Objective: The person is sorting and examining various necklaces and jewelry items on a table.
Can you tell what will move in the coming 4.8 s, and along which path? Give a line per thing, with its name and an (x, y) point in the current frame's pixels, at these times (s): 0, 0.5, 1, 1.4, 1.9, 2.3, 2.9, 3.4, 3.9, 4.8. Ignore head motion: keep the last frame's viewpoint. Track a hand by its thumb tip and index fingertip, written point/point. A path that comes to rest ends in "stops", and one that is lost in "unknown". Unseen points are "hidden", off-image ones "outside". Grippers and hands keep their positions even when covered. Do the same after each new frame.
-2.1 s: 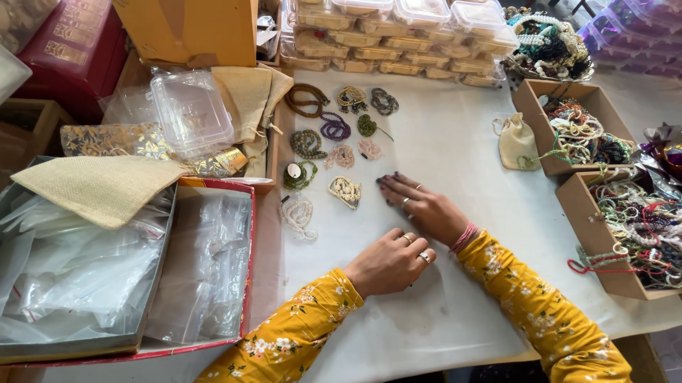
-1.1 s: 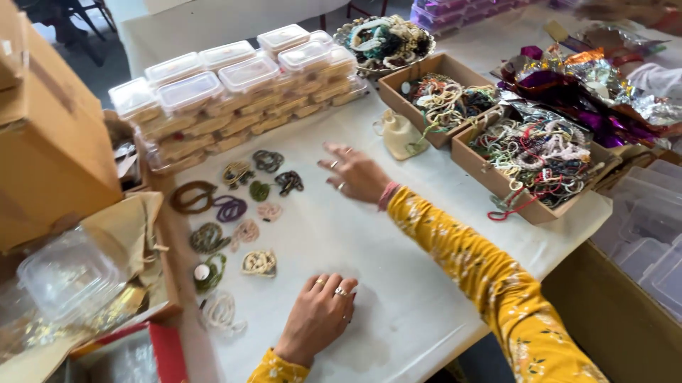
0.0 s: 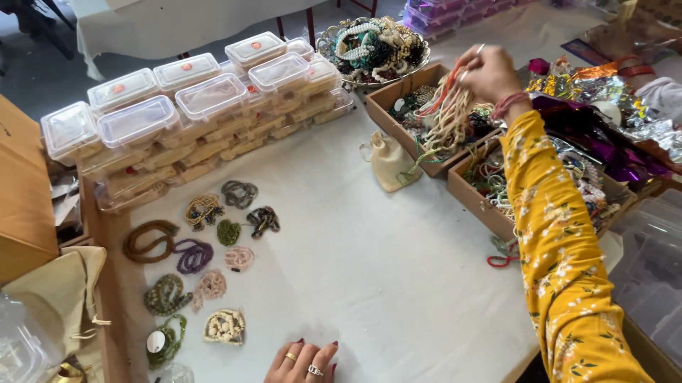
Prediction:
bunch of cream and coral bead strands: (450, 106) (449, 56) (427, 114) hidden hidden hidden hidden hidden hidden hidden
white bead necklace: hidden hidden hidden (427, 115) (419, 136) (303, 334) (292, 342) (318, 363) (334, 361) (300, 349)
thin turquoise bead strand: hidden hidden hidden hidden (428, 142) (342, 331) (355, 284) (416, 229) hidden hidden
cream bead strand: hidden hidden hidden hidden (438, 147) (312, 307) (350, 262) (434, 180) hidden hidden
left hand: (323, 362)/(330, 342) (322, 360)/(327, 344) (320, 360)/(326, 342) (324, 364)/(327, 342) (326, 357)/(325, 327) (328, 363)/(303, 321) (275, 328)/(292, 325) (330, 353)/(318, 355) (329, 364)/(320, 352) (290, 329)/(280, 301)
right hand: (457, 82)/(454, 72) (469, 7)/outside (434, 113)/(433, 101) (441, 110)/(447, 99) (436, 93)/(428, 88) (325, 302)/(324, 292) (393, 220)/(392, 219) (459, 128)/(460, 130) unknown

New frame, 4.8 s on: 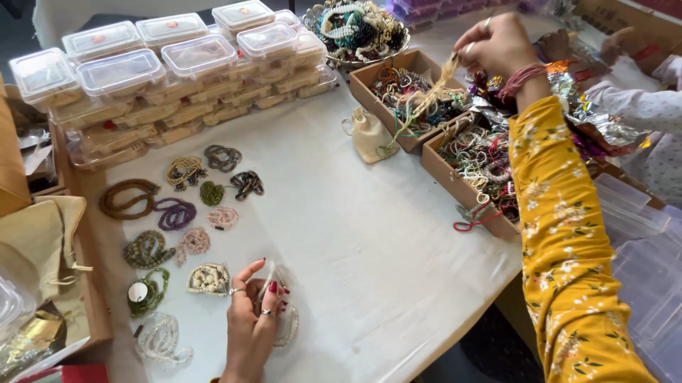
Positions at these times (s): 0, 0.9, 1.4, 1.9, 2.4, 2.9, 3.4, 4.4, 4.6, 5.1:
white bead necklace: (283, 309) (286, 316) (284, 320) (289, 314) (297, 262) (327, 220) (322, 233) (326, 222) stops
golden chip bead necklace: (439, 85) (297, 276) (297, 276) (297, 276) (297, 276) (297, 276) (297, 276) (297, 276) (297, 276) (314, 284)
pale tan bead necklace: (443, 79) (284, 259) (284, 259) (284, 259) (284, 259) (284, 259) (290, 256) (284, 223) (282, 220) (256, 317)
green and white twisted bead necklace: (410, 119) (379, 138) (385, 139) (398, 151) stops
left hand: (273, 290)/(263, 264) (279, 283)/(269, 263) (278, 289)/(272, 273) (273, 293)/(273, 282) (259, 286)/(251, 273) (279, 287)/(273, 268) (286, 261)/(273, 256) (212, 216)/(221, 214) (209, 219)/(218, 216) (283, 255)/(284, 248)
right hand: (464, 52)/(459, 47) (322, 201)/(315, 193) (348, 186)/(342, 178) (291, 315)/(270, 293) (328, 219)/(325, 220) (340, 180)/(340, 176) (312, 234)/(304, 226) (350, 193)/(339, 202) (345, 191)/(337, 196) (301, 252)/(300, 230)

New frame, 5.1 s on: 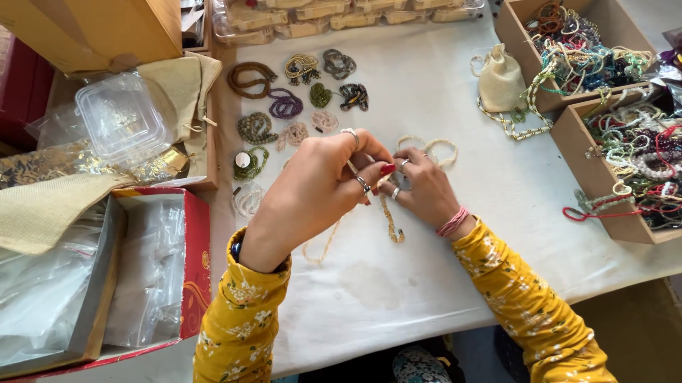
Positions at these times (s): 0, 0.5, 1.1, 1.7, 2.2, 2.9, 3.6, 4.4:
golden chip bead necklace: (389, 215) (389, 198) (401, 185) (504, 165) (493, 158) stops
pale tan bead necklace: (339, 213) (363, 232) (357, 230) (360, 229) (359, 223) (378, 189) (361, 198) (365, 199)
left hand: (383, 164)/(385, 160) (384, 184)/(381, 136) (400, 196)/(401, 157) (361, 212)/(353, 206) (367, 201)/(369, 196) (335, 207)/(337, 198) (334, 217)/(328, 203) (335, 218)/(324, 212)
right hand: (383, 183)/(389, 162) (407, 162)/(403, 160) (434, 153)/(432, 145) (437, 148)/(441, 143) (379, 203)/(377, 188) (430, 154)/(428, 156) (398, 194)/(396, 185) (405, 212)/(404, 201)

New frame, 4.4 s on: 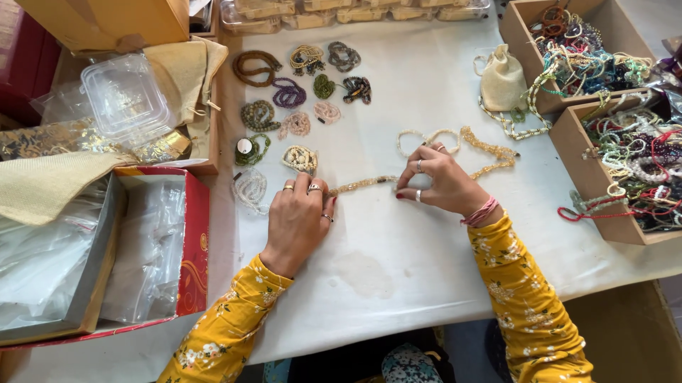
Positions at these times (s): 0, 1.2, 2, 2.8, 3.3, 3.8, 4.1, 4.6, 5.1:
left hand: (331, 201)/(321, 193) (334, 199)/(324, 196) (336, 197)/(329, 196) (351, 210)/(343, 202) (353, 217)/(348, 210) stops
right hand: (401, 199)/(400, 188) (405, 191)/(397, 181) (393, 188)/(395, 180) (404, 184)/(400, 176) (396, 187)/(390, 174) (390, 195)/(388, 181) (392, 194)/(379, 185) (398, 194)/(380, 186) (390, 196)/(378, 184)

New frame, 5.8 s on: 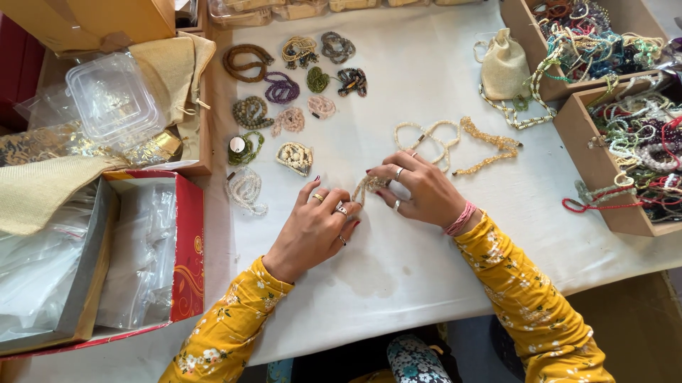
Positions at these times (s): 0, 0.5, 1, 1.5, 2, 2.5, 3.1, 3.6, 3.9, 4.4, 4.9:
white bead necklace: (427, 140) (427, 140) (427, 140) (427, 140) (427, 140) (427, 140) (427, 140) (396, 182) (400, 166) (378, 180) (382, 178)
pale tan bead necklace: (368, 186) (366, 187) (366, 188) (363, 192) (342, 135) (332, 139) stops
left hand: (353, 224)/(357, 207) (354, 225)/(360, 205) (355, 227)/(365, 201) (392, 255)/(380, 198) (392, 192)/(353, 132) (401, 206)/(372, 159) (387, 191)/(350, 142) (393, 197)/(394, 163) (366, 204)/(377, 188) (345, 222)/(339, 200) (342, 218)/(343, 196)
right hand: (380, 192)/(370, 174) (377, 193)/(372, 178) (382, 186)/(372, 175) (401, 169)/(399, 151) (435, 145)/(435, 130) (449, 125)/(449, 109) (435, 139)/(432, 122) (413, 177)/(410, 169) (435, 142)/(432, 136) (414, 168)/(404, 153) (411, 171)/(406, 162)

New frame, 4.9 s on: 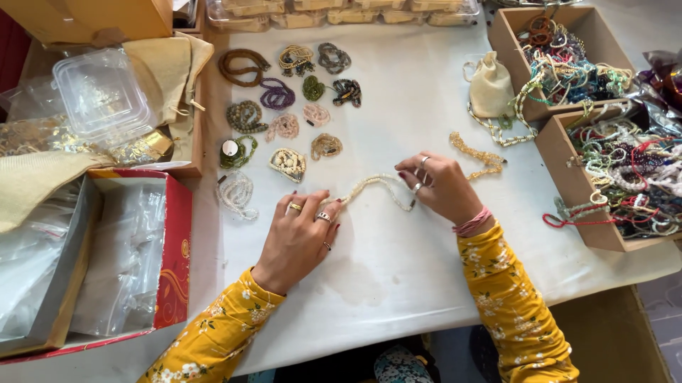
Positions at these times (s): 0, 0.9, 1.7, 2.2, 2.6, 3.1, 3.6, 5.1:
white bead necklace: (375, 186) (371, 185) (369, 198) (375, 196) (373, 203) (375, 205) (379, 201) (371, 201)
left hand: (334, 224)/(336, 202) (332, 221)/(336, 207) (353, 246)/(359, 228) (353, 247)/(358, 228) (354, 249)/(353, 234) (354, 248)/(358, 231) (354, 249)/(357, 232) (355, 247)/(363, 220)
right hand: (403, 179)/(398, 171) (405, 207)/(394, 193) (379, 191)/(398, 191) (391, 226)/(384, 199) (381, 199)/(393, 187) (389, 187)/(390, 181) (400, 211)/(383, 184) (385, 218)/(385, 204)

